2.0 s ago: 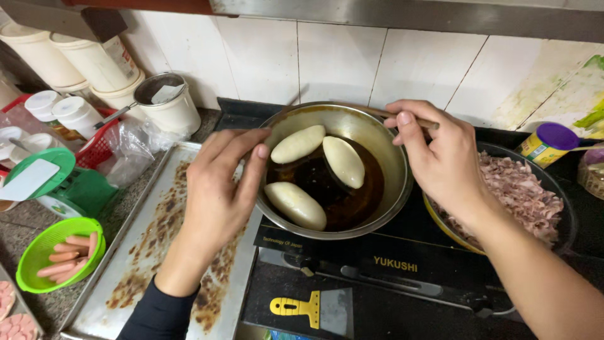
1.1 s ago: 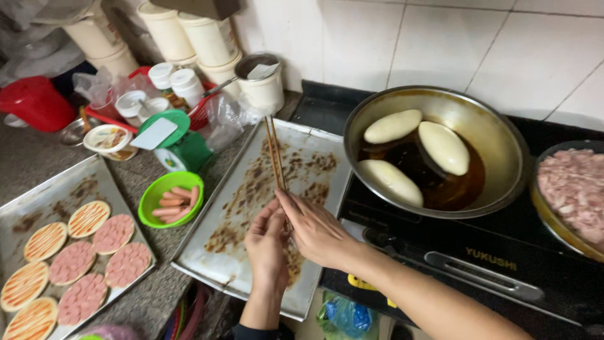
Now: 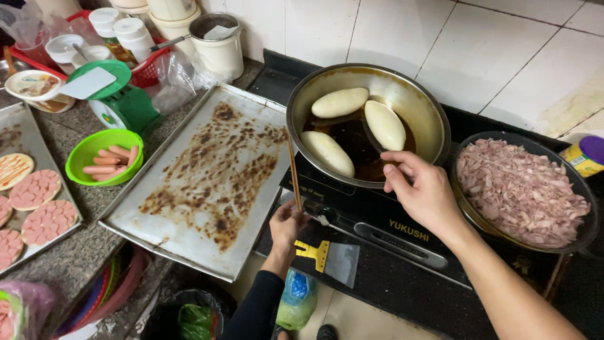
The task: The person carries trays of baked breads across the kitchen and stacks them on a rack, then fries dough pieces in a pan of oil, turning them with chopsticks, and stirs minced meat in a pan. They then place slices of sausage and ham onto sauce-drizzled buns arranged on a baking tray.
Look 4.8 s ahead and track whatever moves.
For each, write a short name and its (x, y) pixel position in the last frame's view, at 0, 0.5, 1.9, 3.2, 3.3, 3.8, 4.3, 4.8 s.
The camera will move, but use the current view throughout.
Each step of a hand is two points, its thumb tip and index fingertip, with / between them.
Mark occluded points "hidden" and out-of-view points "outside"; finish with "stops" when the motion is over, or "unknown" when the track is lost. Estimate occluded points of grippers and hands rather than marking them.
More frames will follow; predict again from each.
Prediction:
left hand: (299, 206)/(296, 195) (192, 277)/(183, 261) unknown
right hand: (387, 168)/(383, 156) (270, 186)/(265, 183) unknown

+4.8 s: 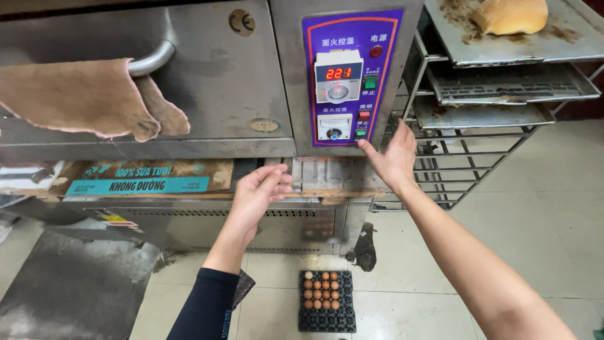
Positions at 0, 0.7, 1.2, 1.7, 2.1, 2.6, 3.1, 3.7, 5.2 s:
left hand: (278, 172)/(286, 167) (276, 176)/(285, 172) (283, 174)/(292, 170) (282, 175)/(290, 171) (281, 181)/(291, 176) (402, 250)/(412, 248) outside unknown
right hand: (360, 142)/(403, 119) (358, 138)/(401, 115) (360, 137)/(404, 110) (361, 142)/(406, 116) (379, 156)/(391, 154) (512, 290)/(504, 320) unknown

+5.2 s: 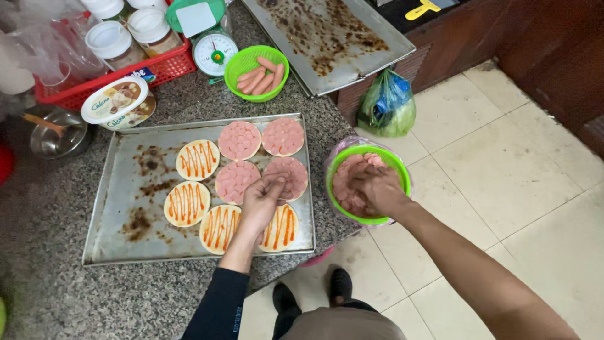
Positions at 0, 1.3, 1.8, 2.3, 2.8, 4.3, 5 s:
handful of pink sausage slices: hidden (376, 172) (290, 172) (213, 173) (225, 156) (207, 161) (230, 153)
left hand: (282, 178)/(290, 175) (333, 168)/(336, 164) (276, 163)/(275, 152) (200, 165)/(195, 162) (174, 135)/(174, 138) (190, 143)/(186, 143) (198, 144)/(193, 149)
right hand: (363, 204)/(352, 188) (377, 156)/(367, 158) (289, 156)/(283, 159) (215, 159)/(210, 165) (225, 143)/(221, 145) (209, 148)/(207, 149) (228, 155)/(229, 150)

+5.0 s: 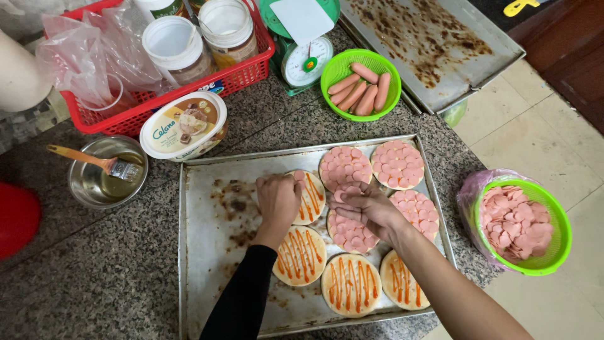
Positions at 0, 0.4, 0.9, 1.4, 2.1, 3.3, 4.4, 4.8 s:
handful of pink sausage slices: (347, 194) (345, 193) (347, 193) (336, 212) (337, 208) (329, 208) (345, 208) (336, 210)
pink sausage slice: hidden hidden hidden hidden (297, 207) hidden (302, 187) (302, 187)
left hand: (301, 182)/(294, 188) (303, 177)/(298, 177) (287, 179)/(306, 166) (331, 216)/(325, 211) (306, 209)/(304, 206) (317, 200)/(315, 194) (301, 203)/(295, 205) (327, 215)/(324, 208)
right hand: (347, 196)/(343, 188) (349, 188)/(342, 185) (360, 182)/(342, 181) (344, 210)/(335, 203) (340, 199)/(332, 198) (338, 204)/(329, 201) (348, 203)/(342, 201) (342, 199)/(332, 200)

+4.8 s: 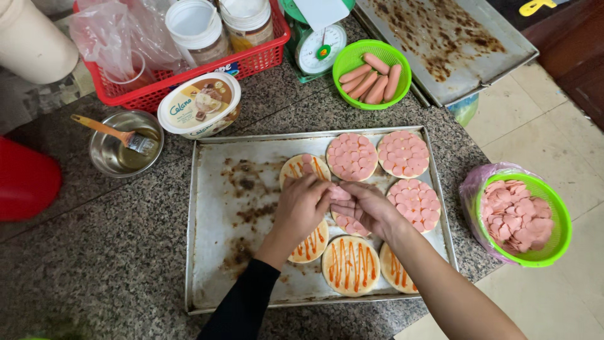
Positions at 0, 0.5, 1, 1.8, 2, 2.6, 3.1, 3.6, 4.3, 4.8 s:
handful of pink sausage slices: (339, 194) (329, 198) (337, 196) (352, 196) (359, 194) (458, 205) (477, 229) (379, 194) (318, 178) (334, 173)
left hand: (329, 194)/(327, 187) (321, 197)/(317, 193) (301, 194)/(298, 196) (308, 198)/(301, 200) (312, 183)/(309, 190) (409, 188)/(415, 177) (503, 241)/(495, 228) (359, 190)/(354, 181) (307, 178)/(301, 174) (284, 159)/(280, 162)
right hand: (345, 183)/(335, 183) (334, 191)/(329, 187) (344, 189)/(338, 189) (361, 190)/(353, 187) (368, 189)/(357, 187) (477, 211)/(457, 196) (495, 233)/(475, 222) (394, 184)/(379, 180) (325, 170)/(311, 171) (335, 169)/(331, 172)

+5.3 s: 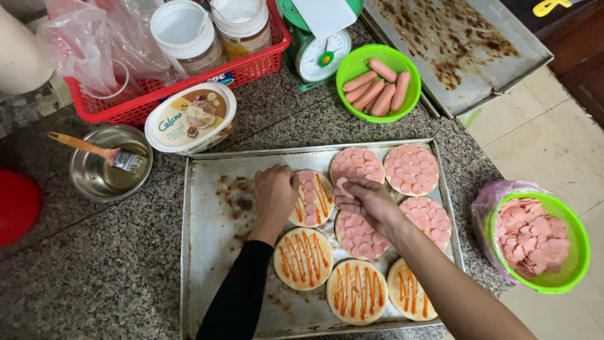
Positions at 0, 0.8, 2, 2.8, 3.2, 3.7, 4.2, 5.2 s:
handful of pink sausage slices: (344, 188) (315, 191) (334, 187) (324, 192) (331, 192) (329, 196) (324, 195) (343, 203)
left hand: (296, 176)/(291, 179) (303, 180)/(297, 180) (316, 185)/(315, 181) (323, 198)/(316, 197) (282, 193)/(279, 194) (289, 191)/(283, 194) (309, 196)/(312, 185) (287, 202)/(282, 202)
right hand: (348, 184)/(341, 181) (324, 189)/(316, 186) (342, 172)/(327, 171) (330, 185)/(315, 175) (340, 186)/(330, 181) (336, 195)/(331, 186) (336, 188)/(325, 190) (339, 192)/(335, 193)

